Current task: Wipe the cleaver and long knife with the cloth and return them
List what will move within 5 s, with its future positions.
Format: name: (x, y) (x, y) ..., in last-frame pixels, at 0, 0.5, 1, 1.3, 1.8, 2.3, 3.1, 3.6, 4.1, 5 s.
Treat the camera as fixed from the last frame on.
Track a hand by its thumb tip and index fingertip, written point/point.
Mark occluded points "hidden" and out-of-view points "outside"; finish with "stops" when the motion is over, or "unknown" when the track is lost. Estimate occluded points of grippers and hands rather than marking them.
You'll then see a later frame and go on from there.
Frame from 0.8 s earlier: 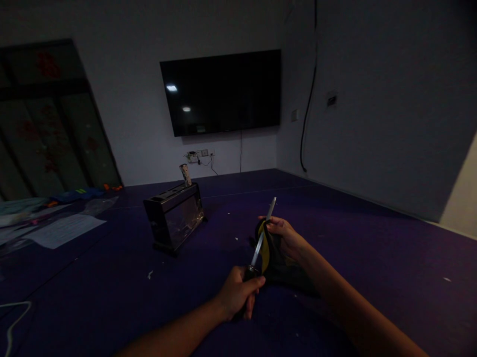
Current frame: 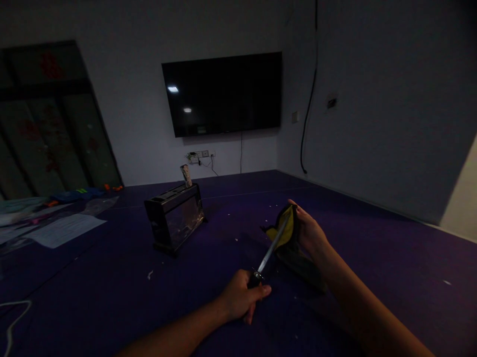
black-handled honing steel: (264, 263) (262, 258) (265, 261) (265, 262) (254, 253) (231, 235) (236, 232) (233, 233) (237, 233) (238, 232)
grey and yellow cloth: (289, 244) (281, 250) (289, 244) (289, 244) (284, 245) (264, 257) (261, 267) stops
left hand: (272, 287)/(262, 299) (270, 284)/(261, 295) (273, 288)/(262, 299) (273, 287)/(262, 298) (251, 270)/(256, 285) (241, 255)/(242, 264) (240, 255)/(242, 258) (239, 255)/(241, 258) (242, 256)/(240, 258) (241, 255)/(234, 253)
right hand: (291, 213)/(289, 203) (279, 216)/(275, 214) (292, 211)/(284, 208) (290, 212)/(290, 208) (283, 214)/(283, 209) (250, 231)/(249, 232) (241, 248)/(240, 259) (242, 248)/(238, 257) (244, 245)/(243, 259) (240, 249)/(239, 258)

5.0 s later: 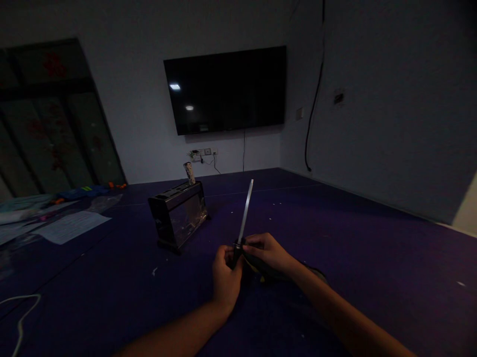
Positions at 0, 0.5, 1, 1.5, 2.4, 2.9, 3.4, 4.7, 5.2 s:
black-handled honing steel: (242, 230) (239, 234) (238, 231) (236, 229) (241, 230) (234, 229) (227, 230) (128, 192) (132, 182)
left hand: (245, 254)/(237, 252) (247, 255)/(247, 261) (245, 253)/(242, 258) (241, 252)/(238, 250) (246, 253)/(249, 249) (239, 251)/(241, 251) (236, 248)/(237, 254) (118, 197)/(115, 196) (112, 188)/(118, 185)
right hand: (244, 248)/(243, 256) (242, 249)/(244, 259) (246, 242)/(247, 246) (244, 248)/(240, 255) (247, 243)/(239, 253) (251, 235)/(245, 247) (256, 228)/(249, 239) (256, 231)/(254, 241) (257, 231)/(254, 241)

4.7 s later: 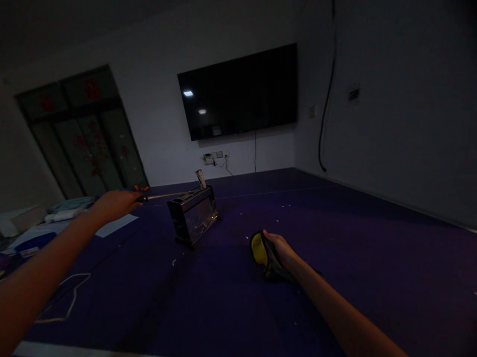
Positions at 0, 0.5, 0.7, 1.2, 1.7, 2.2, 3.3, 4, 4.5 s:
black-handled honing steel: (153, 197) (156, 188) (157, 188) (164, 177) (192, 183) (191, 194) (195, 183) (245, 166) hidden
black knife holder with clear sides: (194, 215) (194, 215) (194, 215) (194, 215) (194, 215) (194, 215) (195, 214) (245, 205) hidden
left hand: (146, 201)/(144, 200) (142, 194)/(145, 191) (143, 193)/(145, 191) (149, 170)/(154, 172) (191, 174)/(191, 180) (194, 189)/(194, 194) (190, 201)/(172, 191) (211, 186)/(207, 172) (219, 184)/(213, 170)
right hand: (262, 232)/(260, 240) (262, 231)/(260, 240) (262, 232)/(260, 241) (262, 232)/(259, 240) (261, 232)/(259, 242) (261, 232)/(258, 242) (260, 237)/(258, 230) (271, 191)/(278, 166) unknown

